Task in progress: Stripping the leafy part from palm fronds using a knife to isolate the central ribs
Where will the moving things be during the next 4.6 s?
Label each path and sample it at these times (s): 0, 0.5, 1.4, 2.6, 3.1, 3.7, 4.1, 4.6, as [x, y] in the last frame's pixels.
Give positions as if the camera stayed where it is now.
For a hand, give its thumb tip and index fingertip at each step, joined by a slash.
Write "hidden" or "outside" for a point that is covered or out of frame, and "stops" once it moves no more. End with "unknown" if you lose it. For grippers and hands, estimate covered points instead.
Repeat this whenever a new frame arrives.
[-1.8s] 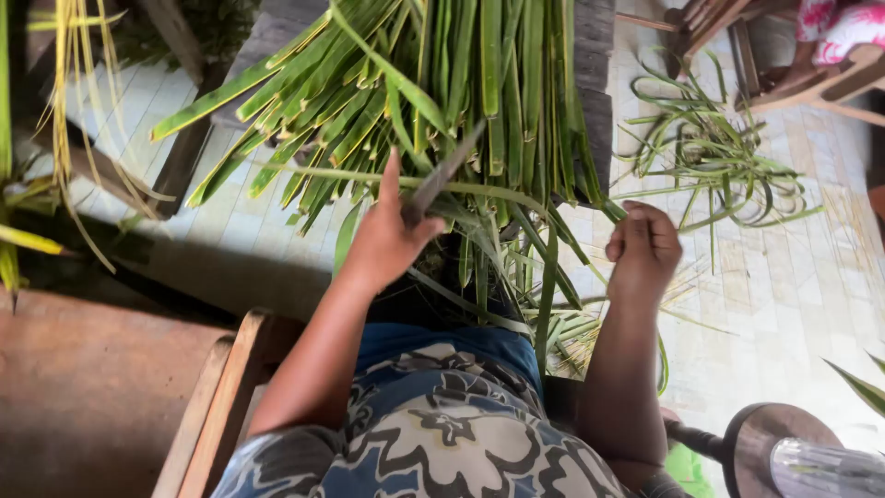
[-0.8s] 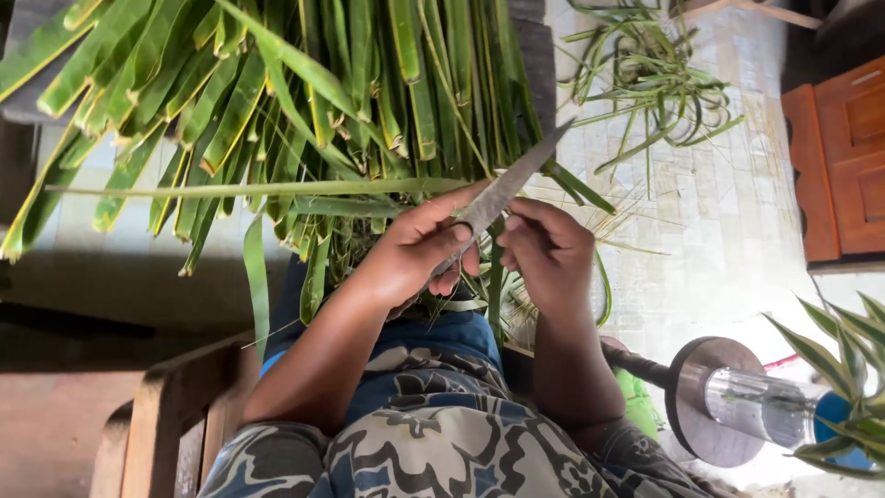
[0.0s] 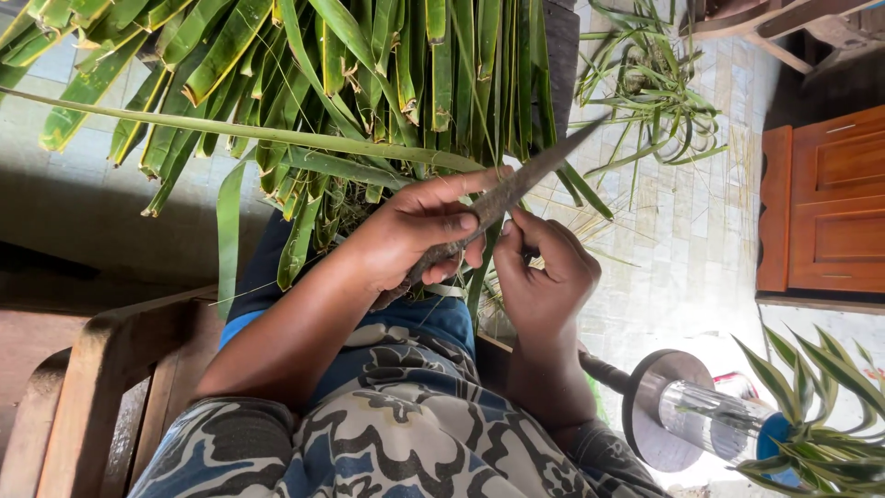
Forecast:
long metal knife: [494, 205] [476, 181] [464, 195] [439, 158] [414, 141] [400, 160] [486, 220] [491, 235]
thin palm leaf rib: [485, 131] [488, 137] [472, 108] [448, 135] [442, 141] [502, 134] [489, 154] [483, 151]
left hand: [473, 220]/[503, 171] [458, 192]/[484, 144] [455, 214]/[486, 148] [430, 178]/[445, 111] [405, 157]/[413, 90] [400, 177]/[406, 114] [467, 240]/[498, 189] [472, 251]/[504, 195]
right hand: [515, 218]/[512, 212] [514, 226]/[510, 215] [514, 227]/[495, 205] [497, 240]/[485, 225] [497, 237]/[485, 226] [525, 214]/[521, 196] [510, 216]/[503, 212] [504, 225]/[497, 228]

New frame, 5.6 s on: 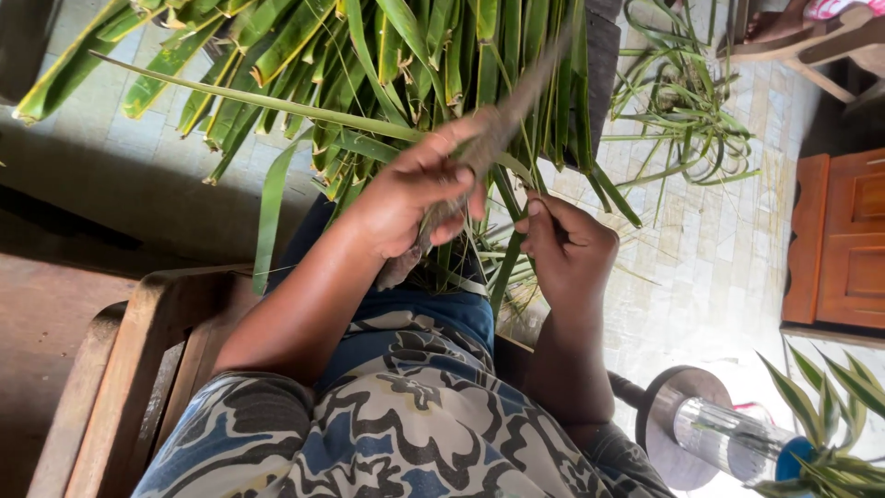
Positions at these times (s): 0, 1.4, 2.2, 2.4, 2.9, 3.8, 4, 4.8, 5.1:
long metal knife: [480, 155] [537, 224] [530, 195] [514, 174] [482, 148] [451, 134] [437, 119] [524, 229] [523, 219]
thin palm leaf rib: [520, 125] [531, 133] [536, 121] [526, 121] [491, 116] [473, 123] [499, 102] [516, 145] [522, 143]
left hand: [470, 180]/[493, 121] [509, 243]/[552, 185] [511, 215]/[540, 165] [502, 195]/[526, 141] [472, 173]/[493, 106] [443, 149]/[460, 83] [429, 143]/[441, 81] [487, 250]/[537, 202] [493, 238]/[537, 187]
right hand: [533, 209]/[533, 190] [551, 212]/[543, 204] [540, 209]/[535, 202] [532, 214]/[527, 196] [525, 228]/[522, 209] [528, 229]/[521, 214] [536, 220]/[528, 205] [538, 217]/[522, 228] [533, 215]/[521, 214]

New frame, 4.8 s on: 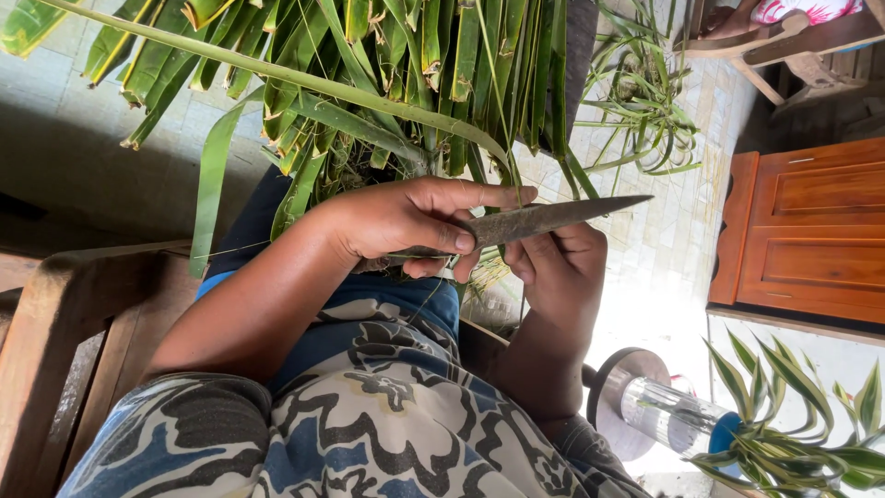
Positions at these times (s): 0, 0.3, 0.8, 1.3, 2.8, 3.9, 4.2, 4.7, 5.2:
long metal knife: [509, 224] [507, 212] [493, 198] [469, 164] [447, 147] [485, 186] [497, 210] [476, 167] [476, 169]
thin palm leaf rib: [505, 131] [510, 130] [499, 123] [480, 97] [498, 111] [454, 103] [472, 114] [481, 93] [472, 87]
left hand: [469, 245]/[524, 195] [474, 231]/[523, 179] [464, 222]/[512, 169] [453, 187]/[489, 119] [427, 174]/[460, 94] [461, 218]/[494, 162] [478, 236]/[507, 173] [460, 193]/[482, 132] [458, 192]/[484, 129]
right hand: [524, 212]/[506, 222] [518, 209]/[505, 207] [511, 212]/[501, 198] [507, 216]/[493, 195] [516, 211]/[501, 193] [521, 210]/[514, 197] [517, 203]/[509, 204] [518, 203]/[515, 189] [522, 207]/[518, 189]

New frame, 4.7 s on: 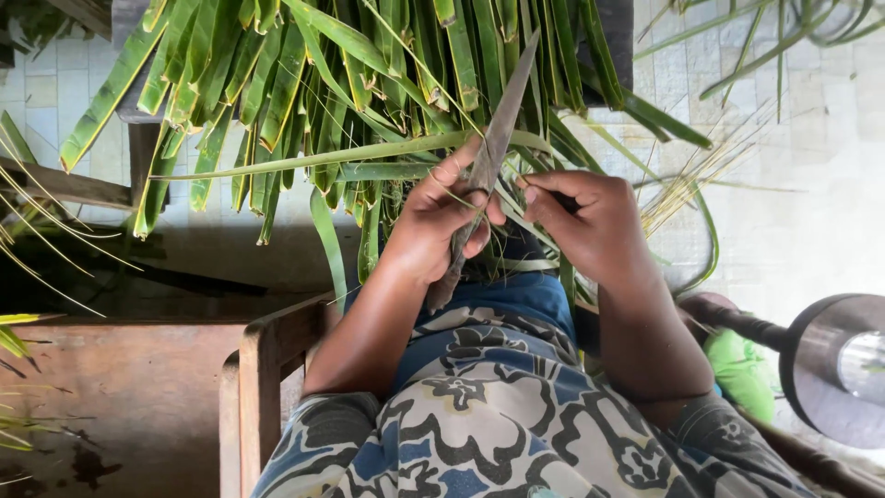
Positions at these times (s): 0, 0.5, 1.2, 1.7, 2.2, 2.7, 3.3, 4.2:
long metal knife: [484, 169] [479, 173] [457, 163] [478, 185] [474, 185] [518, 205] [480, 181] [510, 206]
thin palm leaf rib: [456, 105] [444, 106] [429, 112] [448, 116] [456, 119] [485, 125] [462, 124] [481, 127]
left hand: [479, 198]/[478, 136] [469, 200]/[475, 134] [451, 192]/[449, 126] [469, 210]/[477, 143] [466, 224]/[473, 151] [497, 235]/[515, 168] [468, 214]/[476, 149] [490, 240]/[514, 175]

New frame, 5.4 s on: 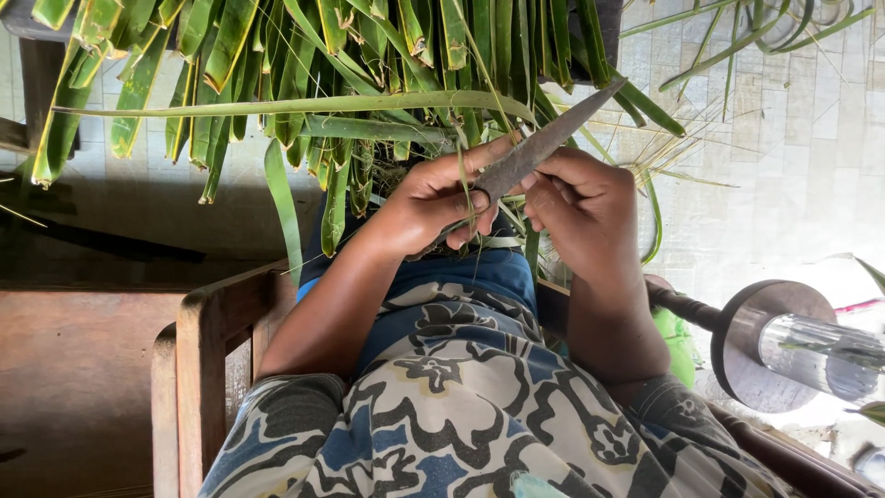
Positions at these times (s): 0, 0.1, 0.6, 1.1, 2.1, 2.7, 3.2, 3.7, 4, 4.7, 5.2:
long metal knife: [509, 169] [511, 171] [508, 161] [512, 160] [511, 154] [511, 155] [494, 135] [485, 135] [502, 158] [487, 141] [478, 141]
thin palm leaf rib: [491, 86] [493, 88] [490, 94] [476, 94] [490, 81] [485, 84] [479, 89] [460, 91] [472, 88] [459, 86] [456, 71]
left hand: [486, 200]/[509, 142] [486, 201]/[509, 144] [490, 195]/[506, 132] [493, 191]/[509, 135] [494, 189]/[503, 122] [496, 190]/[504, 123] [480, 181]/[486, 115] [471, 176]/[475, 108] [483, 196]/[498, 133] [473, 184]/[483, 118] [466, 177]/[476, 102]
right hand: [530, 175]/[518, 181] [529, 176]/[519, 180] [527, 177]/[517, 170] [528, 171]/[525, 168] [535, 169]/[532, 166] [530, 166]/[524, 163] [524, 176]/[516, 160] [519, 176]/[511, 160] [518, 166]/[517, 162] [518, 169]/[509, 157] [517, 167]/[508, 153]

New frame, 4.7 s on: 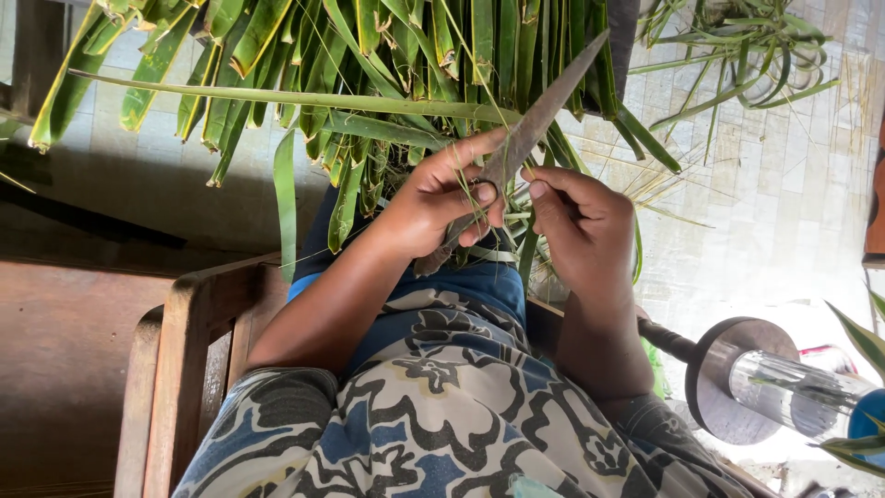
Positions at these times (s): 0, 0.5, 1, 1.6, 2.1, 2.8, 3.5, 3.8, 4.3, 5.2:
long metal knife: [510, 155] [503, 153] [500, 147] [488, 147] [477, 134] [463, 128] [454, 125] [452, 127] [523, 182] [416, 119]
thin palm leaf rib: [491, 100] [490, 84] [491, 84] [472, 93] [469, 94] [461, 90] [462, 92] [461, 90] [502, 98] [493, 112]
left hand: [492, 194]/[509, 132] [486, 187]/[504, 116] [483, 185]/[499, 115] [469, 185]/[487, 115] [463, 169]/[475, 101] [457, 157]/[463, 86] [451, 160]/[453, 85] [447, 147]/[449, 78] [510, 210]/[527, 148] [418, 135]/[411, 66]
right hand: [539, 185]/[531, 172] [537, 183]/[530, 168] [541, 187]/[530, 171] [539, 189]/[523, 179] [542, 187]/[529, 172] [553, 180]/[548, 181] [554, 187]/[555, 179] [551, 181]/[552, 181] [549, 170]/[547, 171] [595, 178]/[587, 176]

